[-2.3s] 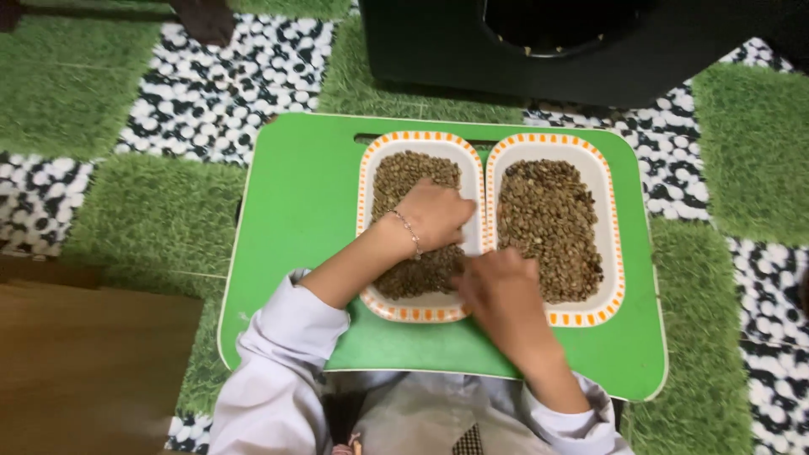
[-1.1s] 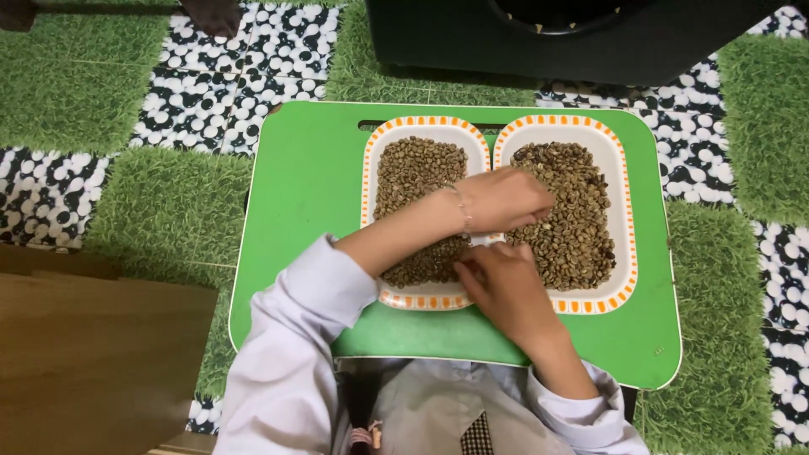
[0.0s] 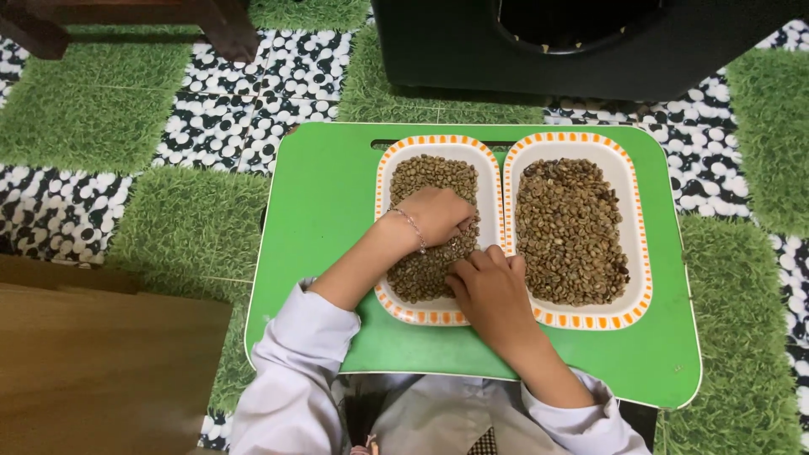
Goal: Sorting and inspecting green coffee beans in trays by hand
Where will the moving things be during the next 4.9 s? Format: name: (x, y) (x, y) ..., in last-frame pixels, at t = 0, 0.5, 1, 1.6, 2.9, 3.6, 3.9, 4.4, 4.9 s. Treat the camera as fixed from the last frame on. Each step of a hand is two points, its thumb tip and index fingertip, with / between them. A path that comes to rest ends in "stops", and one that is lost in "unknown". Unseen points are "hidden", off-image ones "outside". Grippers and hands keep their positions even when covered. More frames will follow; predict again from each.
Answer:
left hand: (455, 231)/(456, 229) (550, 229)/(554, 227) (455, 233)/(453, 223) (463, 228)/(456, 226) (457, 244)/(458, 229) (475, 243)/(471, 236) (532, 241)/(526, 233) (515, 219)/(523, 209) (453, 235)/(459, 232)
right hand: (448, 283)/(454, 276) (536, 269)/(537, 254) (456, 288)/(464, 276) (478, 280)/(482, 272) (455, 280)/(463, 284) (549, 281)/(554, 280) (558, 261)/(563, 265) (495, 270)/(493, 266) (454, 281)/(470, 271)

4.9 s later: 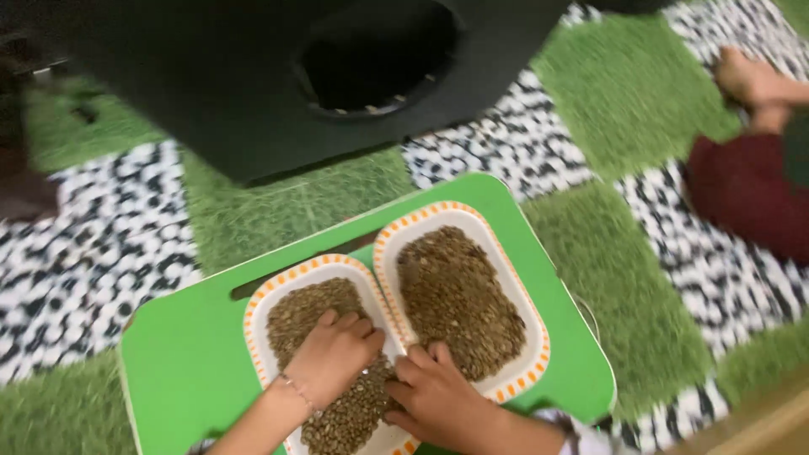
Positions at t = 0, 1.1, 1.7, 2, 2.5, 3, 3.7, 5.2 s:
left hand: (364, 354)/(369, 351) (420, 301)/(424, 307) (343, 356)/(350, 345) (342, 350)/(338, 349) (414, 316)/(404, 316) (331, 352)/(325, 346) (390, 312)/(382, 319) (342, 342)/(343, 346)
right hand: (384, 416)/(395, 395) (410, 377)/(412, 370) (381, 388)/(380, 371) (372, 378)/(382, 384) (448, 335)/(446, 313) (366, 377)/(358, 357) (394, 366)/(392, 352) (358, 364)/(360, 351)

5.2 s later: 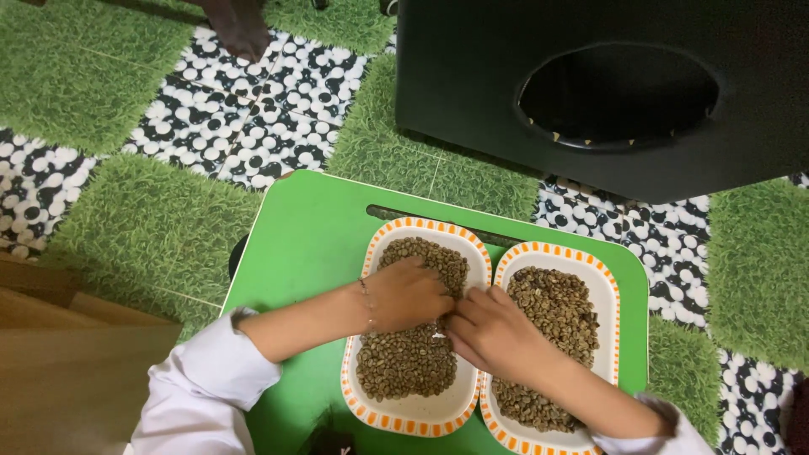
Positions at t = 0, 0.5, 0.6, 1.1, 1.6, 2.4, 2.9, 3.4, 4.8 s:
left hand: (433, 309)/(430, 312) (505, 332)/(501, 328) (454, 316)/(485, 313) (426, 322)/(415, 321) (485, 345)/(489, 352) (415, 326)/(423, 326) (417, 322)/(422, 328) (499, 336)/(495, 343) (518, 345)/(530, 349)
right hand: (447, 336)/(453, 328) (531, 363)/(539, 353) (508, 340)/(508, 330) (444, 307)/(454, 305) (512, 319)/(513, 314) (451, 332)/(455, 334) (460, 330)/(464, 329) (529, 319)/(531, 313) (555, 344)/(559, 352)

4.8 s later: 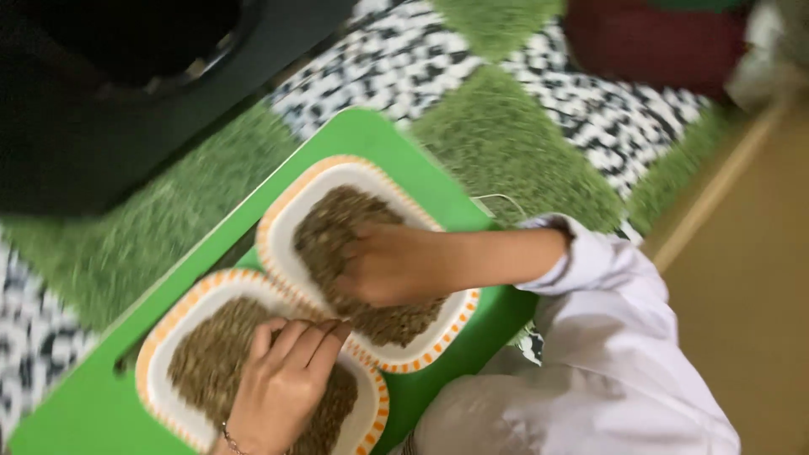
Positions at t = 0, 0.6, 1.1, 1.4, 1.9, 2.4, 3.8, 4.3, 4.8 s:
left hand: (329, 341)/(344, 325) (296, 392)/(291, 378) (282, 392)/(289, 387) (316, 359)/(329, 360) (274, 381)/(273, 381) (282, 399)/(286, 365) (261, 403)/(271, 382) (352, 327)/(344, 328) (282, 401)/(285, 393)
right hand: (363, 283)/(370, 288) (256, 349)/(264, 342) (266, 363)/(264, 353) (328, 325)/(331, 315) (267, 364)/(266, 347) (268, 373)/(267, 359) (257, 372)/(259, 358) (338, 304)/(337, 298) (278, 379)/(251, 360)

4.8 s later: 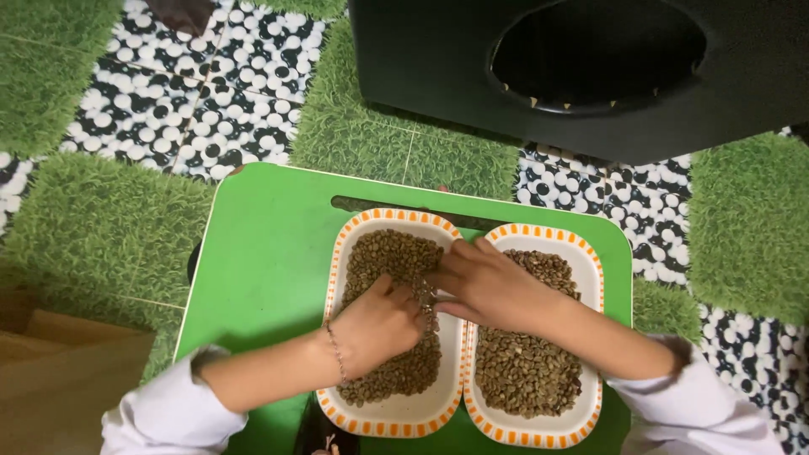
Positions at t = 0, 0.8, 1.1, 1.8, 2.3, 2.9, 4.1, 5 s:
left hand: (404, 326)/(409, 324) (407, 316)/(417, 311) (424, 323)/(432, 321) (448, 319)/(454, 326) (394, 318)/(403, 319) (459, 326)/(468, 328) (418, 328)/(405, 334) (408, 304)/(413, 304)
right hand: (438, 314)/(429, 283) (429, 298)/(439, 294) (448, 299)/(451, 296) (494, 325)/(496, 316) (427, 316)/(439, 310) (518, 317)/(525, 319) (580, 407)/(583, 379) (428, 335)/(440, 325)

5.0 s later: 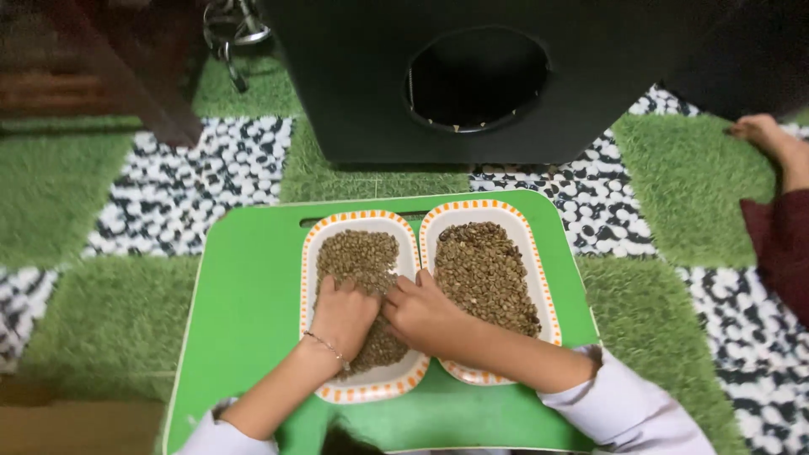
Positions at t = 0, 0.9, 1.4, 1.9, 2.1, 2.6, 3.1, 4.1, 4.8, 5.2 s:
left hand: (364, 304)/(372, 306) (430, 291)/(445, 300) (385, 281)/(388, 292) (357, 275)/(352, 278) (379, 284)/(374, 283) (433, 293)/(448, 278) (396, 296)/(395, 283) (381, 290)/(383, 292) (450, 302)/(438, 292) (368, 304)/(371, 287)
right hand: (385, 326)/(394, 314) (476, 313)/(466, 309) (401, 358)/(406, 340) (377, 355)/(390, 347) (381, 363)/(387, 345) (390, 347)/(387, 344) (389, 357)/(386, 346) (397, 344)/(388, 336) (407, 353)/(406, 345) (387, 366)/(398, 364)

